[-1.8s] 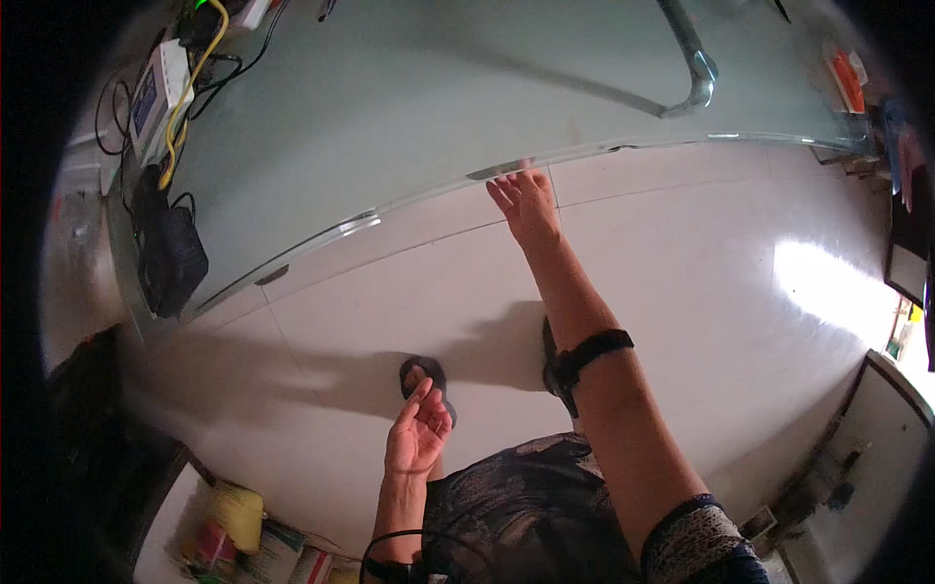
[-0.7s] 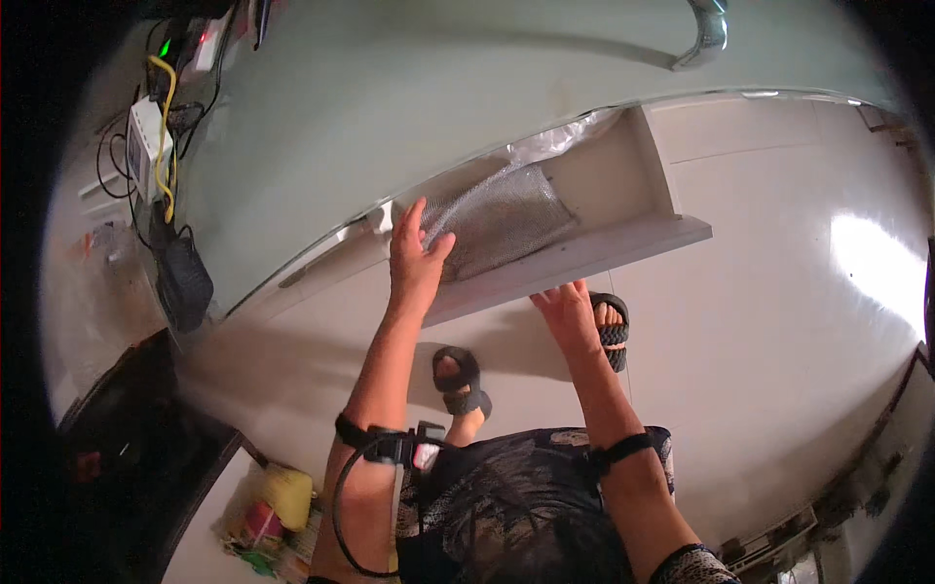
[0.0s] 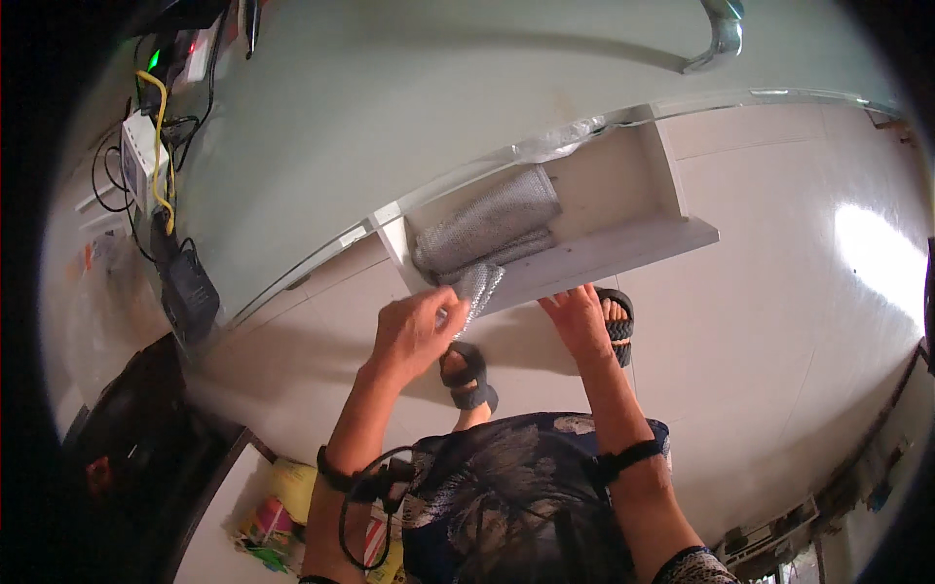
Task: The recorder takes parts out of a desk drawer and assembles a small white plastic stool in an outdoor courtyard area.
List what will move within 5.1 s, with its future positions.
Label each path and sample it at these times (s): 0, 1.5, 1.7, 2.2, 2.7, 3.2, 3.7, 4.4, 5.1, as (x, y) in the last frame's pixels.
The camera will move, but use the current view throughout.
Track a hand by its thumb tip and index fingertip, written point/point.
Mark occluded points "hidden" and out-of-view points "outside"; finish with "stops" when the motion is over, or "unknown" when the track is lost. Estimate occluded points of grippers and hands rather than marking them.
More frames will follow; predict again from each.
white cabinet drawer: (562, 251) (557, 225) (557, 225) (557, 225) (557, 225) (544, 224) (421, 220) (421, 220) hidden
silver mesh dishcloth: (470, 292) (436, 266) (424, 292) (429, 362) (455, 367) (488, 379) (466, 458) outside outside
silver mesh dishcloth: (489, 219) (489, 219) (489, 219) (468, 211) (536, 211) (563, 258) (569, 334) outside outside
left hand: (451, 303)/(450, 300) (398, 238)/(394, 235) (388, 263)/(386, 258) (395, 343)/(404, 341) (424, 331)/(435, 336) (468, 335)/(471, 328) (455, 441)/(450, 409) outside outside
right hand: (571, 275)/(562, 258) (559, 243)/(553, 233) (516, 273)/(512, 290) (463, 211)/(465, 207) (563, 217)/(558, 202) (566, 240)/(564, 239) (572, 339)/(570, 343) outside outside

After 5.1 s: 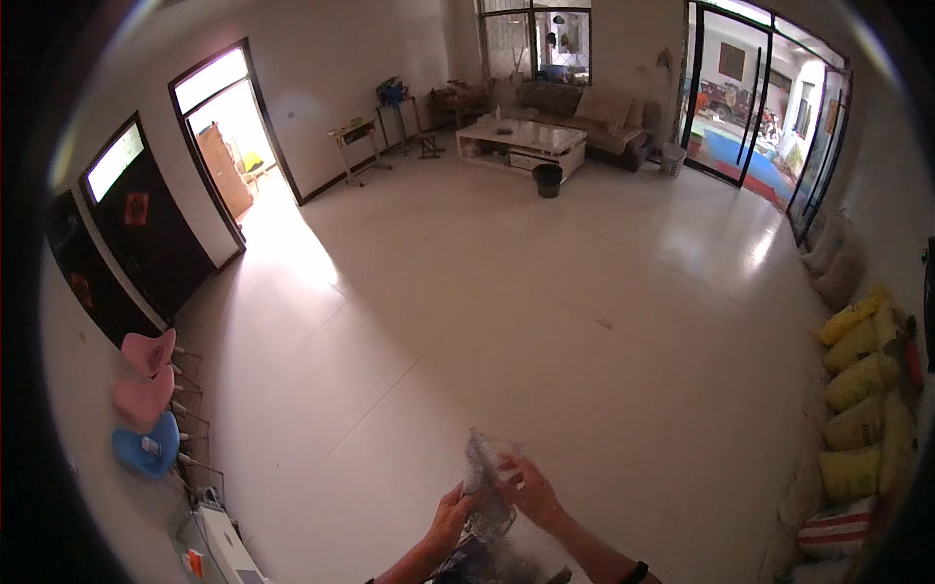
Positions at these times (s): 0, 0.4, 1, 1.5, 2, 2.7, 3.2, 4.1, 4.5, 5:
silver mesh dishcloth: (488, 508) (622, 370) (701, 231) (757, 203) (764, 184) (787, 176) (794, 170) (801, 188) (806, 185) (794, 177)
silver mesh dishcloth: (489, 464) (641, 317) (752, 225) (790, 215) (782, 174) (800, 173) (802, 159) (834, 200) (838, 201) (817, 196)
black-framed glass door: (821, 168) (821, 168) (821, 168) (821, 168) (821, 168) (821, 168) (821, 168) (846, 191) (846, 201) (835, 191)
left hand: (476, 496)/(483, 485) (624, 354)/(626, 353) (696, 221)/(694, 228) (751, 195)/(752, 200) (761, 179)/(761, 184) (785, 171)/(783, 173) (791, 163)/(793, 168) (802, 181)/(802, 185) (806, 182)/(807, 185) (794, 175)/(795, 177)
right hand: (496, 482)/(498, 460) (636, 346)/(639, 335) (752, 239)/(747, 242) (793, 227)/(794, 231) (781, 182)/(779, 185) (799, 180)/(798, 181) (801, 165)/(800, 166) (834, 192)/(835, 197) (843, 196)/(845, 201) (805, 208)/(806, 212)

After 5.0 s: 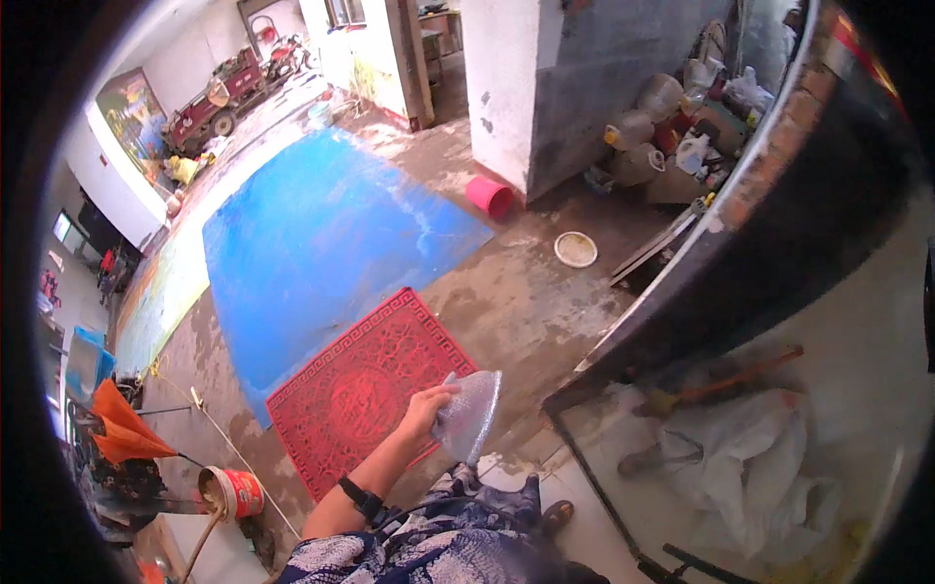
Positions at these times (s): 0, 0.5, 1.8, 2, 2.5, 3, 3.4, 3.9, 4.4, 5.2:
silver mesh dishcloth: (467, 416) (403, 344) (280, 134) (268, 123) (265, 109) (250, 102) (250, 95) (241, 93) (248, 85) (256, 80)
silver mesh dishcloth: (688, 541) (542, 430) (285, 126) (273, 119) (269, 106) (253, 100) (252, 93) (242, 92) (249, 84) (258, 79)
black-framed glass door: (782, 394) (754, 394) hidden hidden hidden hidden hidden hidden hidden hidden
left hand: (449, 400)/(460, 391) (386, 338)/(396, 330) (278, 133)/(281, 137) (268, 123)/(271, 126) (262, 108)/(265, 111) (246, 102)/(248, 103) (246, 94)/(247, 95) (237, 93)/(238, 95) (244, 86)/(245, 88) (256, 79)/(257, 80)
right hand: (621, 517)/(627, 517) (541, 420)/(546, 417) (289, 126)/(289, 121) (278, 119)/(280, 116) (271, 101)/(272, 104) (256, 96)/(256, 98) (258, 89)/(259, 91) (248, 88)/(248, 90) (255, 80)/(255, 79) (263, 78)/(264, 78)

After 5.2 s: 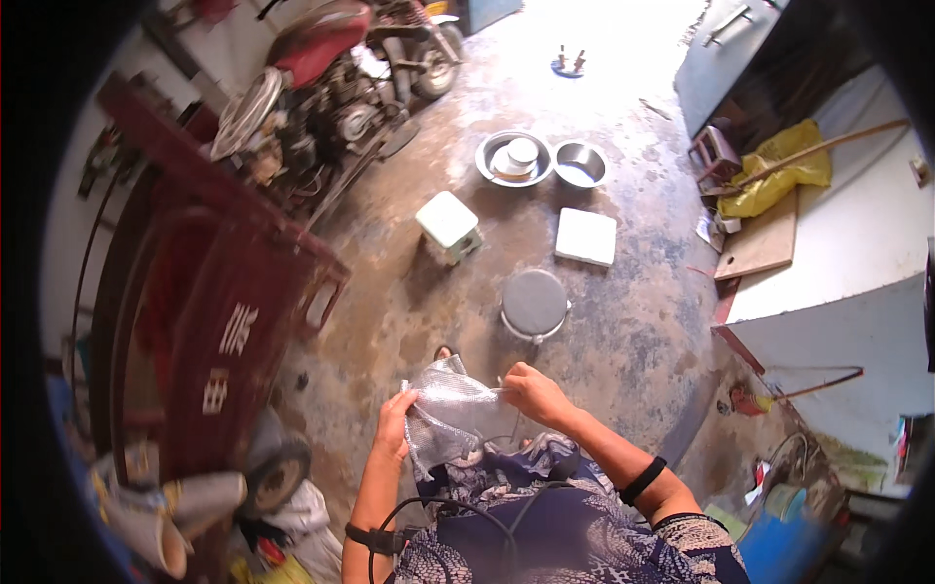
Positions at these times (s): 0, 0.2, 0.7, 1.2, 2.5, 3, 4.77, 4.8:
silver mesh dishcloth: (443, 418) (438, 337) (460, 238) (467, 205) (491, 165) (593, 237) (590, 183) (589, 181)
silver mesh dishcloth: (457, 404) (457, 336) (474, 247) (481, 212) (492, 169) (604, 243) (603, 190) (602, 189)
round gray-topped wheeled stool: (533, 304) (533, 304) (533, 304) (533, 304) hidden (470, 290) hidden hidden
white and pale green folding stool: (449, 226) (449, 226) (449, 226) (449, 226) (449, 226) (449, 226) (456, 197) (454, 197)
left hand: (415, 394)/(424, 393) (415, 317)/(421, 321) (439, 229)/(445, 234) (455, 194)/(461, 200) (488, 146)/(498, 155) (469, 274)/(473, 268) (473, 231)/(473, 230) (472, 231)/(471, 230)
right hand: (507, 398)/(505, 389) (501, 345)/(502, 339) (511, 258)/(511, 255) (516, 212)/(515, 217) (484, 174)/(486, 178) (599, 239)/(603, 242) (597, 183)/(600, 184) (597, 184)/(600, 185)

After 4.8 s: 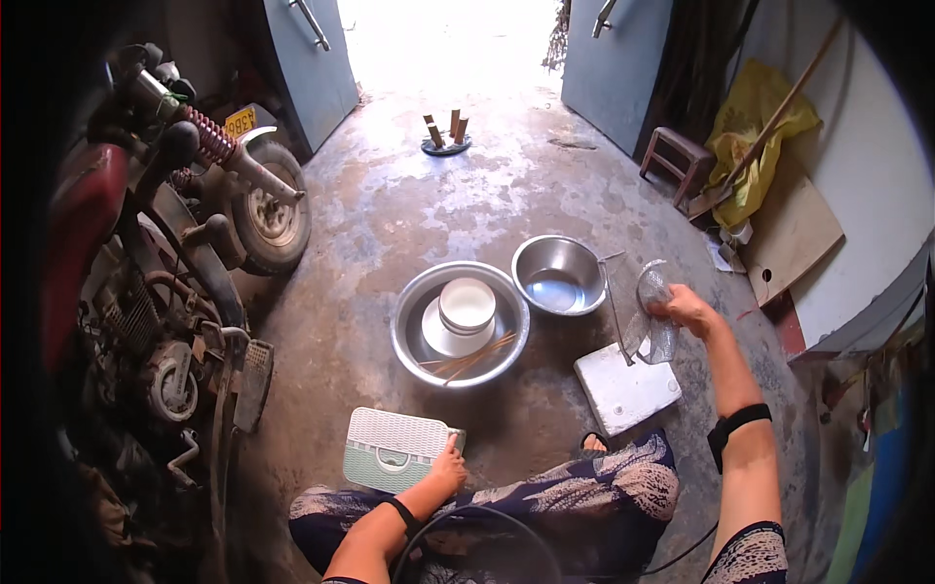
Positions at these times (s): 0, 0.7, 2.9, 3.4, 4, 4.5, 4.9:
silver mesh dishcloth: (625, 307) (637, 337) (643, 403) (656, 339) (688, 356) (652, 369) (608, 378)
silver mesh dishcloth: (656, 311) (664, 346) (665, 416) (669, 358) (704, 365) (656, 352) (616, 364)
white and pale green folding stool: (402, 448) (390, 435) hidden (339, 431) stops
white foam block: (628, 385) (628, 385) (628, 385) (628, 385) (628, 385) (628, 385) (644, 310)
left hand: (458, 475)/(454, 470) (436, 489)/(432, 478) (359, 364)/(360, 363) (513, 508)/(528, 507) (492, 412)/(486, 407) (513, 390)/(510, 394) (498, 411)/(500, 416)
right hand: (645, 307)/(645, 304) (656, 340)/(656, 335) (647, 447)/(656, 413) (675, 339)/(683, 325) (700, 363)/(705, 353) (674, 353)/(667, 347) (630, 362)/(623, 355)

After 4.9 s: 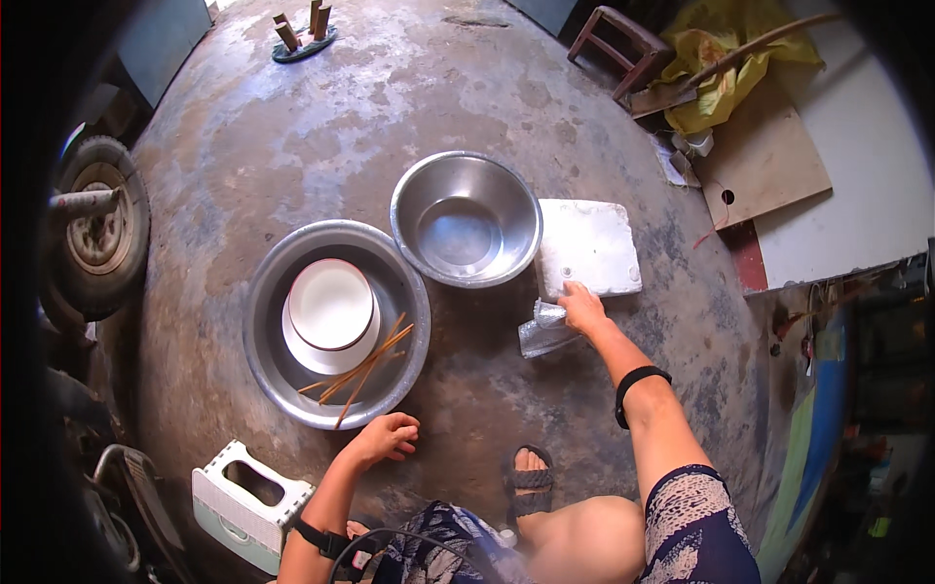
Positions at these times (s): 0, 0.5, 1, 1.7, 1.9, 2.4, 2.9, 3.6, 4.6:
silver mesh dishcloth: (544, 336) (552, 424) (598, 391) (588, 380) (588, 376) (592, 373) (596, 404) (598, 399) (571, 405)
silver mesh dishcloth: (551, 317) (554, 406) (612, 406) (619, 389) (618, 391) (621, 385) (608, 396) (609, 385) (574, 420)
round gray-topped wheeled stool: hidden hidden (497, 572) (482, 572) (474, 572) (478, 575) (483, 582) outside outside
white foam block: (587, 248) (574, 328) (581, 402) stops
left hand: (415, 429)/(418, 427) (417, 424)/(419, 421) (402, 447)/(402, 436) outside/(477, 568) outside/(471, 574) outside outside/(502, 577) outside outside
right hand: (569, 315)/(560, 304) (571, 400)/(564, 392) (614, 398)/(613, 390) (617, 391)/(617, 378) (618, 387)/(613, 372) (615, 376)/(615, 375) (604, 397)/(605, 386) (608, 394)/(617, 379) (641, 448)/(647, 424)

